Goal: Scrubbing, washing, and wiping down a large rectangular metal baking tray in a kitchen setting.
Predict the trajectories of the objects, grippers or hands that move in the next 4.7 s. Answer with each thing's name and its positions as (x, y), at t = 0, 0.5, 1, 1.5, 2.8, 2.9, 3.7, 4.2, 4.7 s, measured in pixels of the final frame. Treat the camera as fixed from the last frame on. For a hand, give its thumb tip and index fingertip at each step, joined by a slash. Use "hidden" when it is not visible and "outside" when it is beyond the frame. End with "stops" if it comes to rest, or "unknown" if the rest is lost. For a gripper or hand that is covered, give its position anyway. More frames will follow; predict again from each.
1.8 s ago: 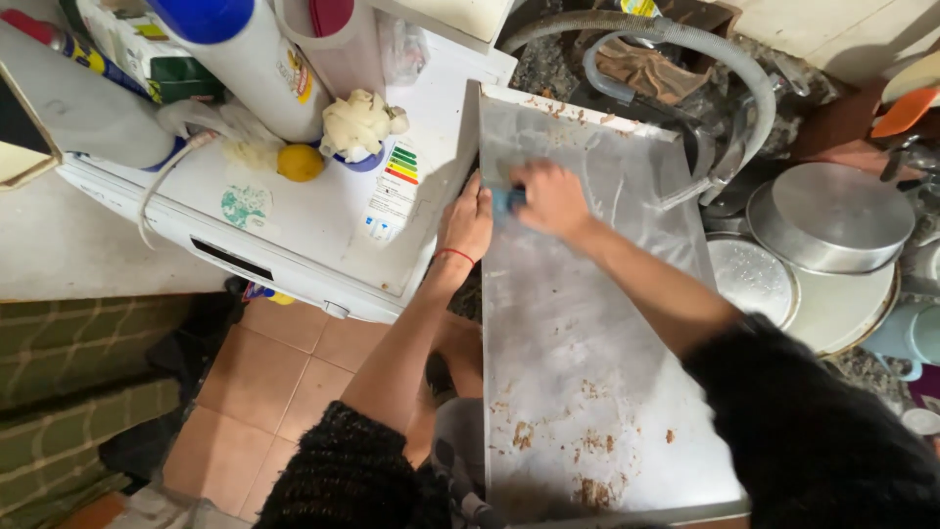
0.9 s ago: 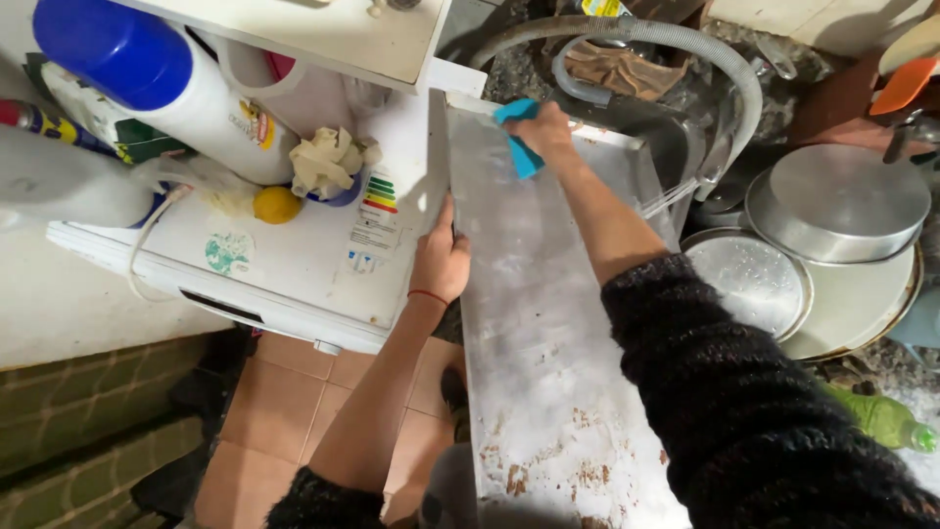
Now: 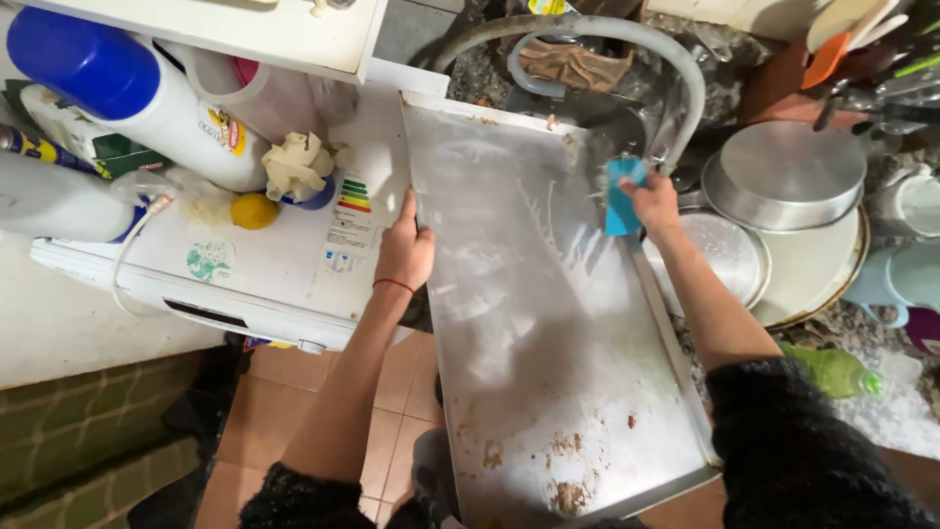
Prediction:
large rectangular metal baking tray: (540, 301) (543, 297) (525, 284) (531, 310) (560, 378) (552, 385) (458, 439) (376, 418) (362, 385)
blue plastic scraper: (623, 195) (554, 239) (544, 144) (623, 221) (650, 333) (652, 339) (563, 304) (435, 269) (443, 281)
left hand: (423, 230)/(407, 187) (428, 234)/(409, 187) (420, 233)/(404, 182) (418, 235)/(415, 212) (406, 291)/(412, 293) (399, 307)/(405, 302) outside/(321, 506) outside/(428, 515) (476, 494)/(469, 477)
right hand: (623, 181)/(628, 180) (567, 244)/(566, 231) (553, 139)/(556, 127) (625, 205)/(634, 205) (648, 320)/(647, 311) (650, 328)/(647, 316) (550, 299)/(550, 276) (415, 273)/(408, 255) (429, 270)/(438, 250)

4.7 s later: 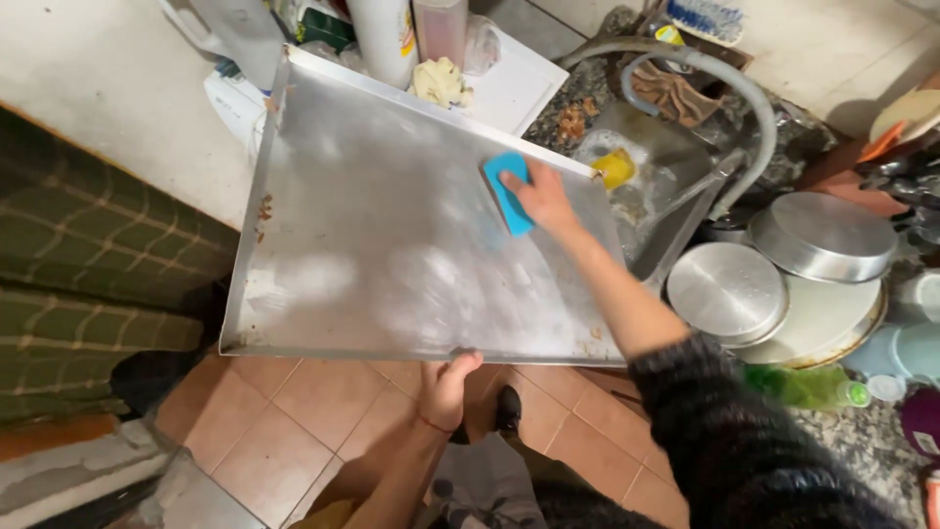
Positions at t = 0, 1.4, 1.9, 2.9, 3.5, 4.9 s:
large rectangular metal baking tray: (419, 235) (469, 241) (456, 284) (499, 235) (570, 216) (578, 207)
blue plastic scraper: (508, 193) (630, 266) (635, 249) (660, 177) (652, 205) (624, 199)
left hand: (474, 355)/(473, 341) (305, 242)/(331, 233) (317, 302)/(326, 273) (487, 348)/(451, 305) (477, 245)/(503, 209) (555, 134)/(557, 93)
right hand: (503, 175)/(513, 169) (631, 247)/(643, 246) (639, 233)/(642, 229) (670, 159)/(670, 158) (657, 202)/(662, 198) (637, 200)/(633, 192)

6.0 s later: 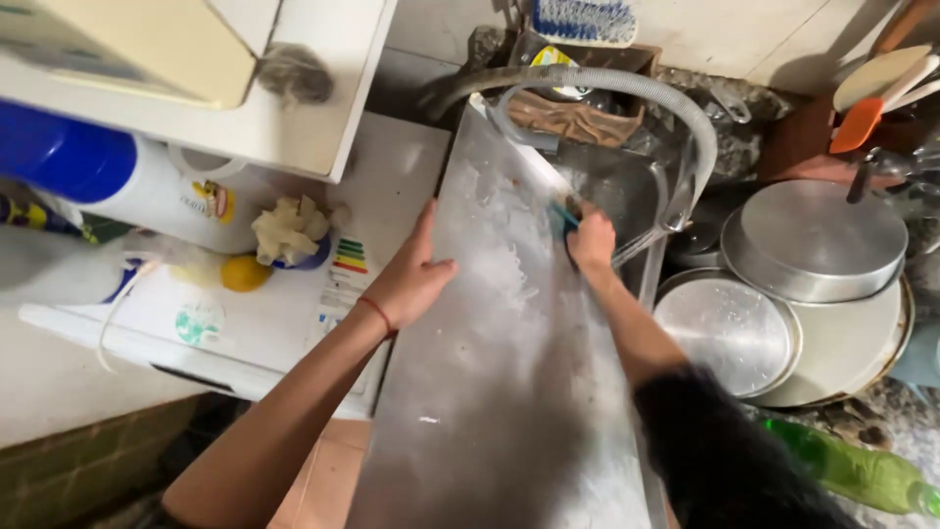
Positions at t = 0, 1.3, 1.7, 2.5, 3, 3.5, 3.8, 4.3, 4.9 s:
large rectangular metal baking tray: (507, 345) (508, 354) (510, 356) (512, 363) (511, 345) (509, 322) (510, 339) (522, 358) (517, 380)
blue plastic scraper: (564, 220) (550, 224) (528, 231) (487, 181) (587, 302) (590, 226) (575, 314) (558, 250) (630, 273)
left hand: (453, 263)/(429, 200) (472, 263)/(435, 198) (480, 264)/(438, 198) (491, 267)/(441, 200) (475, 261)/(431, 205) (460, 260)/(434, 198) (462, 247)/(437, 195) (472, 247)/(447, 194) (469, 241)/(463, 202)
right hand: (578, 228)/(574, 211) (564, 236)/(557, 217) (540, 235)/(532, 218) (504, 193)/(494, 167) (600, 302)/(594, 290) (611, 228)/(606, 219) (595, 307)/(596, 295) (576, 263)/(571, 252) (642, 266)/(640, 259)

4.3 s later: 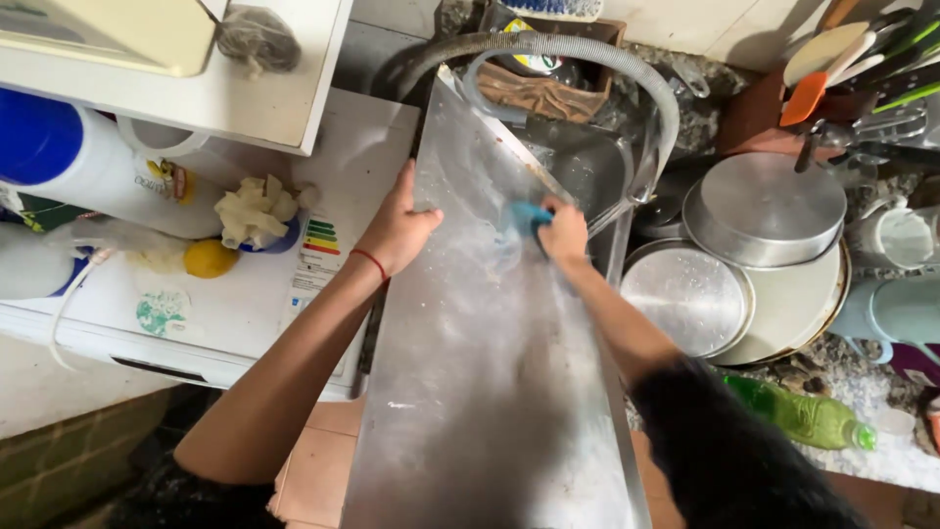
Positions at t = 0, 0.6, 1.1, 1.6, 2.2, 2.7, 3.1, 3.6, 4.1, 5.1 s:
large rectangular metal baking tray: (492, 316) (489, 337) (487, 338) (490, 329) (488, 324) (491, 327) (502, 332) (495, 335) (473, 315) (462, 326)
blue plastic scraper: (529, 216) (597, 233) (599, 213) (594, 206) (592, 199) (576, 170) stops
steel wool scourer: hidden hidden hidden hidden hidden hidden (692, 380) (567, 320) (567, 206) (521, 170)
left hand: (439, 209)/(411, 158) (435, 204)/(428, 165) (432, 205)/(429, 164) (426, 189)/(436, 189) (413, 227)/(395, 176) (418, 231)/(421, 185) (425, 230)/(424, 188) (414, 238)/(413, 182) (389, 249)/(388, 188) (350, 308)/(355, 237)
right hand: (544, 225)/(539, 214) (607, 224)/(605, 219) (595, 200)/(618, 196) (598, 214)/(629, 180) (641, 199)/(654, 170) (664, 198)/(677, 148) (697, 389)/(695, 370) (566, 323)/(569, 305) (567, 202)/(563, 194) (527, 172)/(524, 162)

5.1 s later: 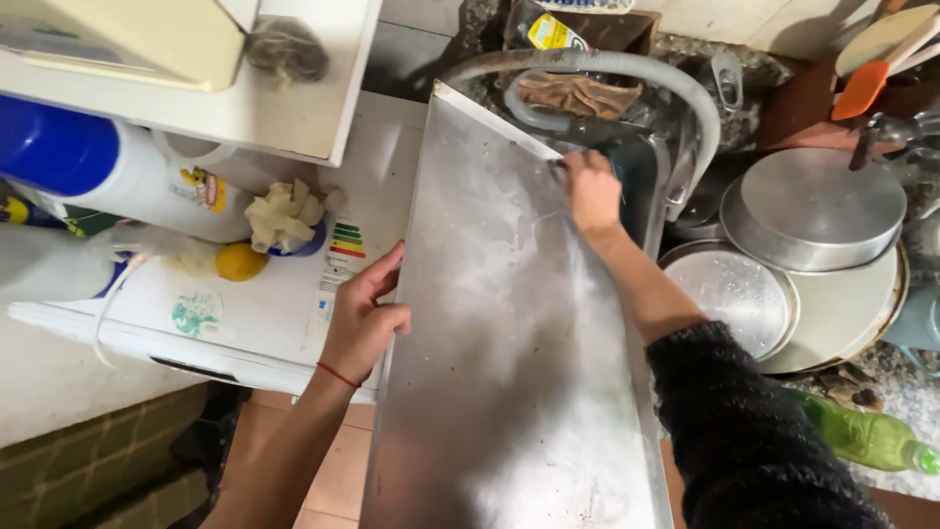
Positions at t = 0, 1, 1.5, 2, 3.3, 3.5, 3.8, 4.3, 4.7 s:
steel wool scourer: (561, 170) (599, 200) (607, 225) (608, 195) (582, 219) (535, 242) (573, 180) (588, 183) (557, 177)
left hand: (400, 312)/(403, 241) (383, 318)/(392, 257) (424, 277)/(396, 218) (448, 292)/(399, 209) (447, 298)/(400, 213) stops
right hand: (568, 173)/(564, 163) (610, 204)/(598, 192) (617, 243)/(611, 240) (613, 204)/(608, 198) (576, 217)/(578, 213) (548, 240)/(550, 233) (573, 168)/(577, 167) (588, 181)/(589, 179) (571, 180)/(572, 177)

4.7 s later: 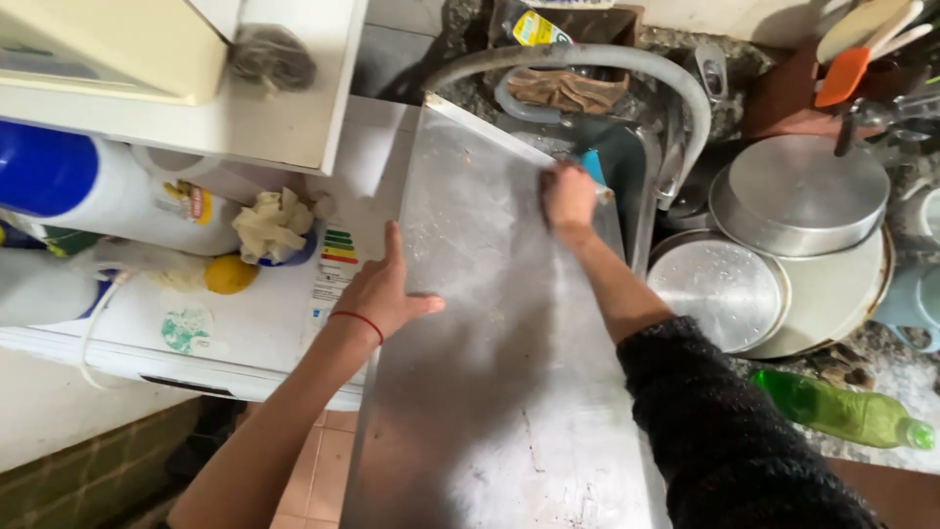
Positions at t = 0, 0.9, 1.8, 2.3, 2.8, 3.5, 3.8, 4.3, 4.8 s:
steel wool scourer: (548, 181) (548, 182) (449, 146) (440, 151) (469, 182) (546, 207) (464, 171) (571, 179) (605, 253)
right hand: (562, 183)/(562, 180) (545, 179)/(543, 179) (450, 151)/(451, 145) (449, 150)/(452, 145) (474, 179)/(471, 172) (546, 202)/(548, 200) (466, 179)/(466, 170) (578, 184)/(570, 172) (612, 272)/(615, 254)

